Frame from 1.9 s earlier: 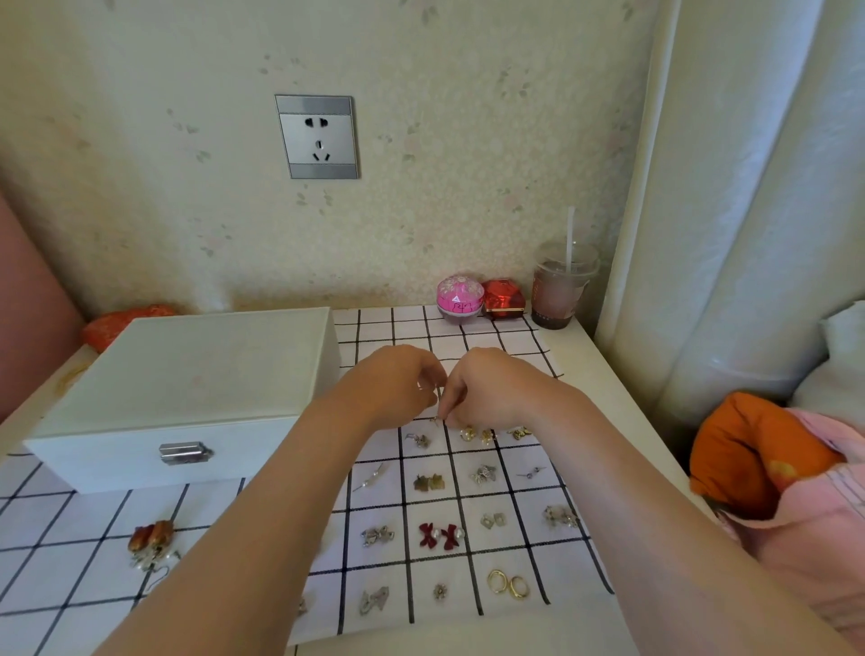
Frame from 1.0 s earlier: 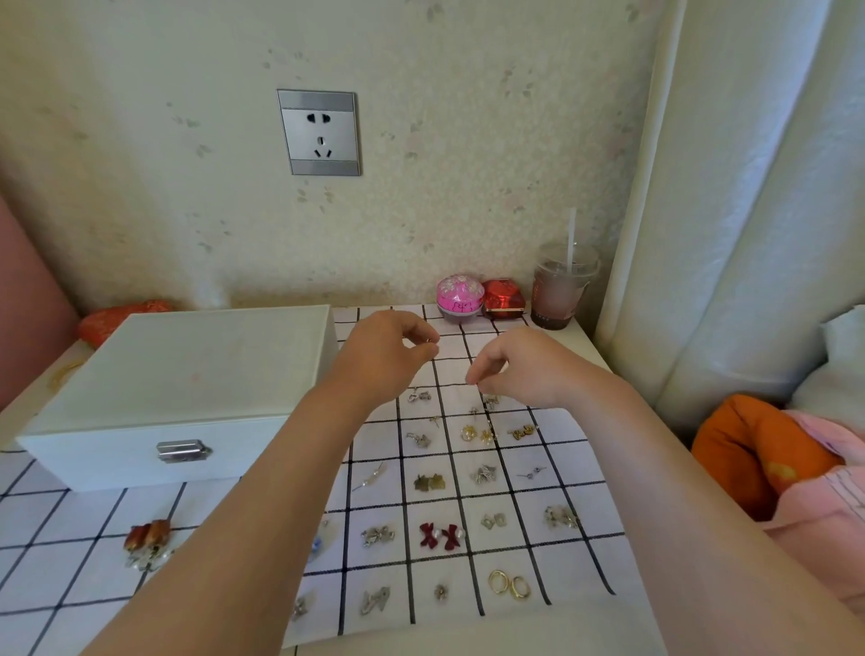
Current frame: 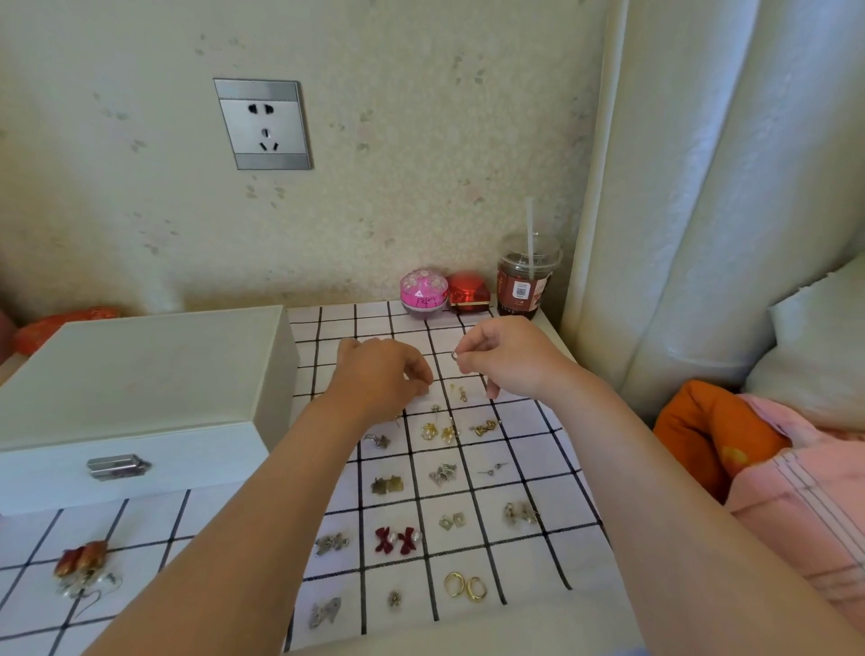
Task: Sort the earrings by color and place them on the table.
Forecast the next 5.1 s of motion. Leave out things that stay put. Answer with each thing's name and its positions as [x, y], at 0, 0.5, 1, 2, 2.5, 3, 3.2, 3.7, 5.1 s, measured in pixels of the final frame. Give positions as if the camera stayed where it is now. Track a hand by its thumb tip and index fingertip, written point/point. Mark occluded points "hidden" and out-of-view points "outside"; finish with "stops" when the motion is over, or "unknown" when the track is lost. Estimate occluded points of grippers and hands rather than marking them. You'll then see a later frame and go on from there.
silver butterfly earring: hidden [424, 389] [424, 389] [424, 389] [424, 389] [424, 389] [424, 389] [419, 388] [257, 606]
silver crystal earring: [381, 441] [381, 441] [385, 445] [409, 320] [402, 351] [411, 370] stops
silver crystal earring: [456, 356] [443, 368] [436, 368] [415, 322] [424, 352] [425, 369] stops
left hand: [432, 379]/[428, 379] [397, 419]/[403, 409] [391, 443]/[391, 438] [414, 308]/[410, 315] [398, 347]/[409, 336] [407, 366]/[411, 360] [407, 363]/[411, 348] [392, 354]/[408, 340] [236, 622]/[247, 599]
right hand: [458, 358]/[455, 355] [446, 366]/[436, 367] [435, 366]/[429, 369] [413, 333]/[411, 327] [417, 353]/[418, 356] [427, 363]/[419, 355] [427, 361]/[419, 332] [417, 385]/[409, 384] [262, 622]/[246, 625]

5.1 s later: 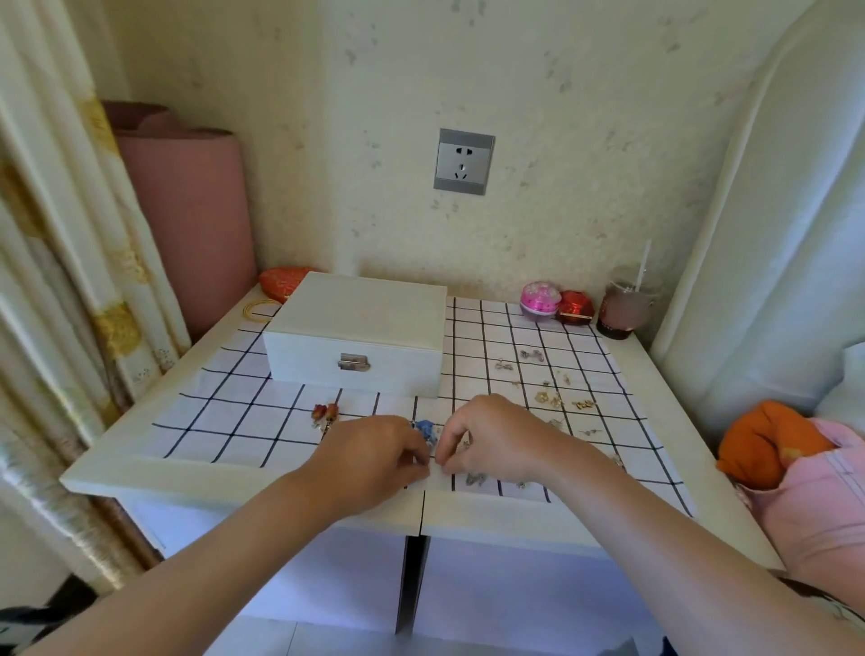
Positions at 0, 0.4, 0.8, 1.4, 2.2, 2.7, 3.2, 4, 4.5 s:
small round silver stud earring: [545, 383] [545, 383] [545, 383] [545, 383] [545, 325] [518, 335] [503, 380] stops
left hand: [431, 460]/[431, 454] [426, 469]/[426, 463] [480, 415]/[477, 404] [513, 358]/[528, 362] [548, 329]/[547, 326] [518, 338]/[523, 333] [505, 375]/[513, 373] [547, 329]/[546, 320] [542, 346]/[538, 348]
right hand: [446, 465]/[436, 464] [446, 470]/[436, 471] [486, 408]/[476, 398] [551, 374]/[544, 366] [549, 321]/[544, 329] [562, 380]/[563, 378] [540, 372]/[527, 366] [543, 317]/[542, 324] [565, 363]/[557, 357]

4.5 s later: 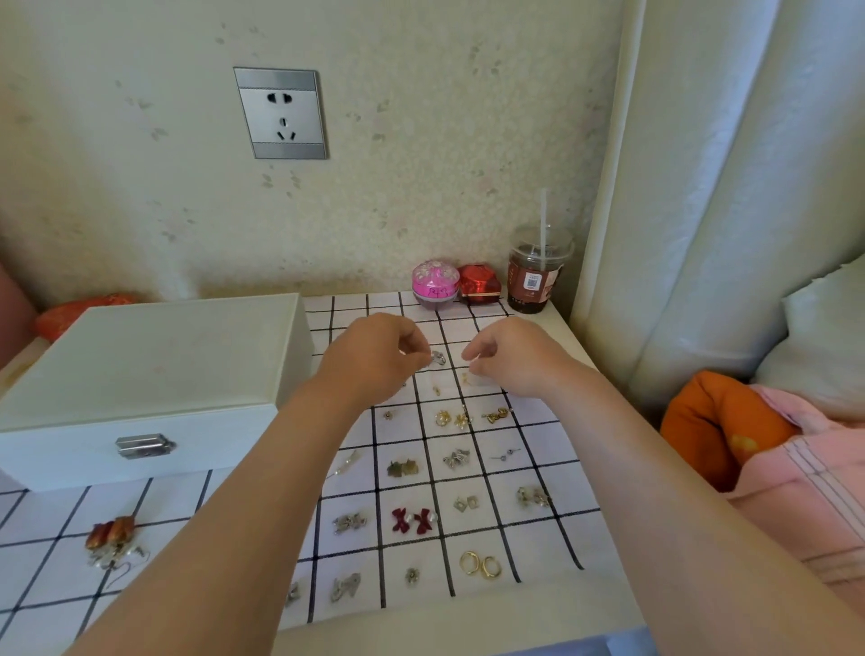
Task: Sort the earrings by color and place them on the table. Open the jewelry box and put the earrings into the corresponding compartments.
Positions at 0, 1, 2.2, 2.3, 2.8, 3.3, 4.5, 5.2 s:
left hand: [432, 353]/[428, 357] [428, 373]/[436, 362] [404, 433]/[413, 420] [412, 475]/[419, 467] [407, 539]/[415, 509] [405, 528]/[417, 513] [123, 448]/[94, 462] [164, 435]/[114, 475]
right hand: [470, 363]/[459, 358] [474, 367]/[462, 359] [433, 421]/[426, 412] [450, 448]/[440, 436] [437, 540]/[422, 529] [439, 583]/[420, 570] [188, 428]/[181, 357] [164, 430]/[162, 364]

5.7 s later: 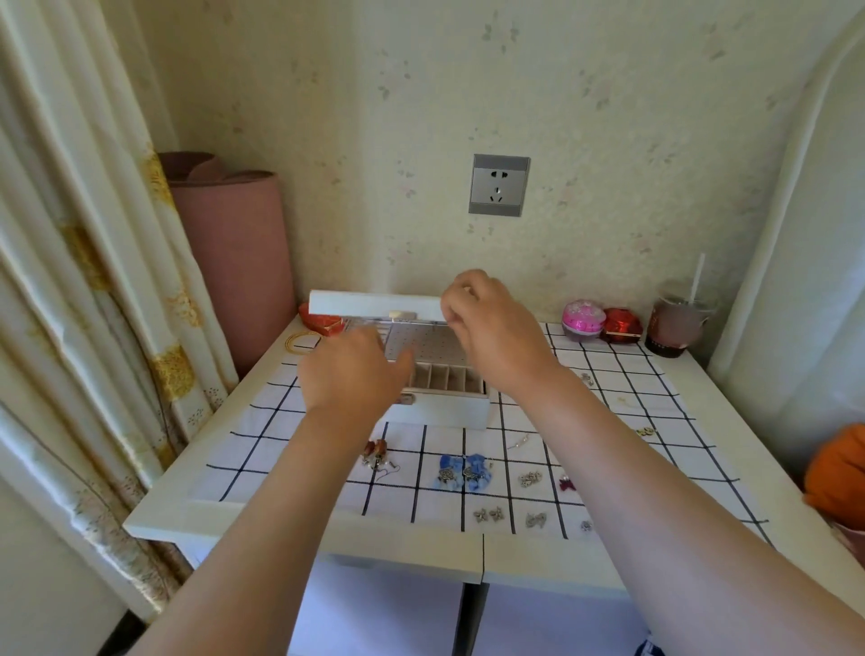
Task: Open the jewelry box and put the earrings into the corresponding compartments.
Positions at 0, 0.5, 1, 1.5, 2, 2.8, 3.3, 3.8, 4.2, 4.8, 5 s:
white jewelry box with hinged lid: [403, 345] [421, 318] [418, 318] stops
amber drop earring: [368, 453] [368, 453] [368, 453] [368, 453] [362, 415] [354, 353] [370, 345] [383, 372] stops
amber drop earring: [380, 452] [380, 452] [380, 452] [380, 452] [370, 445] [398, 340] [388, 344] [386, 323] [388, 341] [387, 368] [387, 371]
left hand: [404, 342]/[373, 356] [414, 283]/[394, 234] [443, 317]/[427, 284] [392, 362]/[388, 356] [379, 453]/[376, 449] [361, 361]/[365, 345] [378, 352]/[378, 336] [379, 369]/[392, 361] [381, 372]/[385, 371] [377, 366]/[382, 363] [371, 369]/[389, 365]
right hand: [461, 326]/[454, 318] [478, 283]/[465, 246] [458, 297]/[460, 249] [398, 356]/[378, 362] [382, 448]/[382, 452] [396, 345]/[386, 324] [386, 351]/[381, 335] [385, 325]/[378, 311] [387, 346]/[381, 330] [392, 357]/[378, 362] [408, 354]/[385, 366]

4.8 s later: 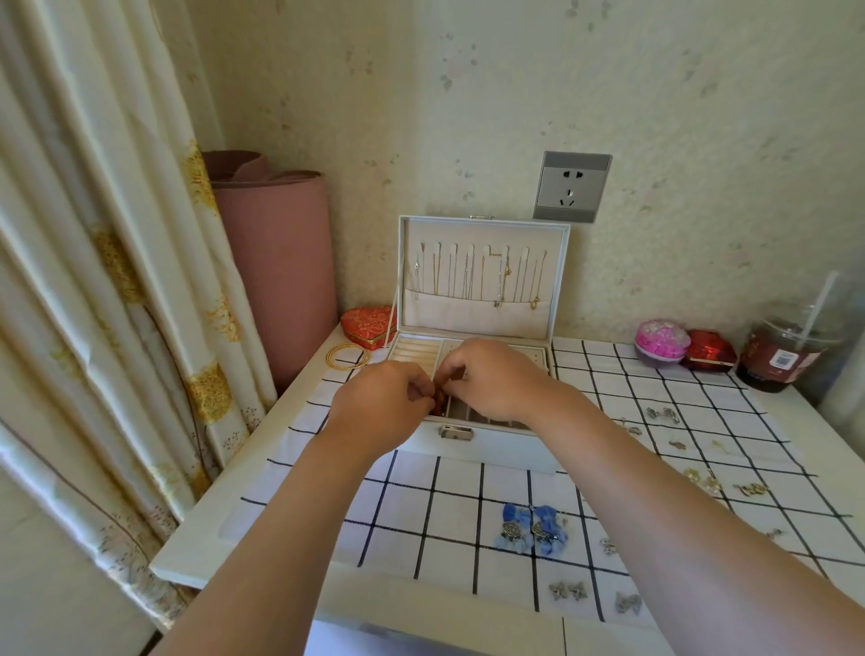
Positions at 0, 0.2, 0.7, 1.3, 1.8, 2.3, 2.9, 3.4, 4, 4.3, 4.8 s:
blue flower earring: [547, 530] [547, 530] [547, 530] [543, 535] [522, 452] [490, 397] [463, 372] [452, 362] [461, 384] [466, 401] [463, 411]
left hand: [431, 394]/[436, 391] [425, 397]/[444, 393] [475, 431]/[485, 428] [525, 525]/[528, 504] [543, 467]/[553, 446] [502, 401]/[502, 406] [453, 371]/[453, 363] [438, 344]/[446, 350] [433, 376]/[443, 370] [453, 409]/[459, 406] [454, 412]/[460, 400]
right hand: [446, 383]/[431, 388] [466, 380]/[439, 393] [501, 441]/[478, 443] [554, 529]/[544, 526] [540, 444]/[518, 443] [502, 394]/[499, 392] [467, 381]/[469, 374] [460, 358]/[447, 352] [458, 389]/[452, 374] [469, 398]/[451, 393] [471, 398]/[453, 402]

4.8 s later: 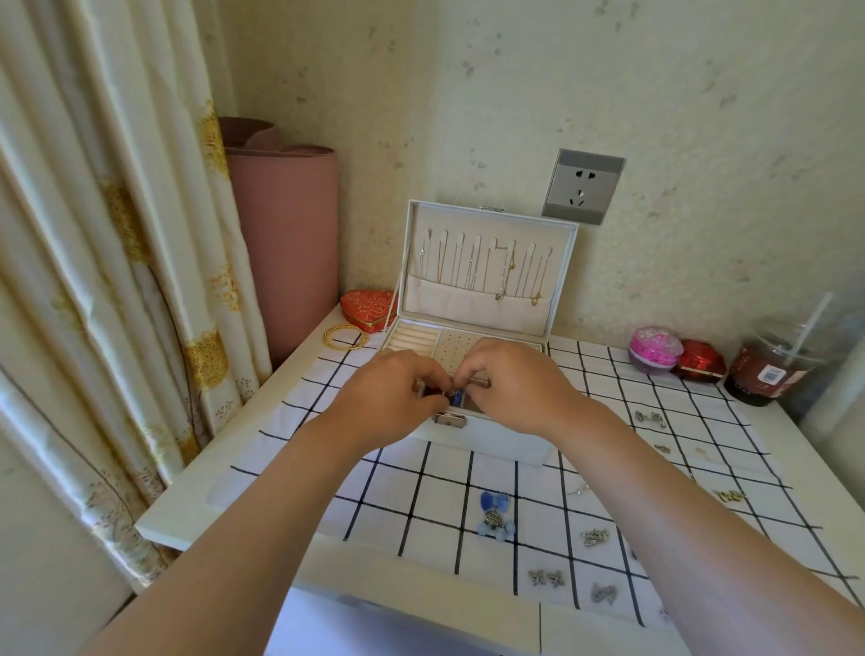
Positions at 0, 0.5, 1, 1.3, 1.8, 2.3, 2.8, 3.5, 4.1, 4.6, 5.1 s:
blue flower earring: [495, 515] [495, 515] [495, 515] [492, 504] [482, 396] [470, 359] [469, 355] [457, 395] [447, 389] [469, 351] [456, 383]
left hand: [449, 399]/[456, 387] [451, 403]/[458, 390] [505, 504]/[493, 477] [506, 514]/[496, 482] [477, 396]/[477, 390] [456, 341]/[454, 331] [459, 380]/[466, 381] [446, 401]/[457, 388] [435, 382]/[445, 362] [468, 385]/[459, 385] [431, 375]/[442, 382]
right hand: [467, 386]/[449, 389] [487, 390]/[452, 379] [495, 501]/[486, 481] [497, 508]/[492, 505] [485, 400]/[488, 394] [478, 350]/[471, 350] [476, 347]/[468, 342] [456, 381]/[449, 380] [447, 392]/[448, 391] [477, 337]/[473, 348] [455, 366]/[468, 383]

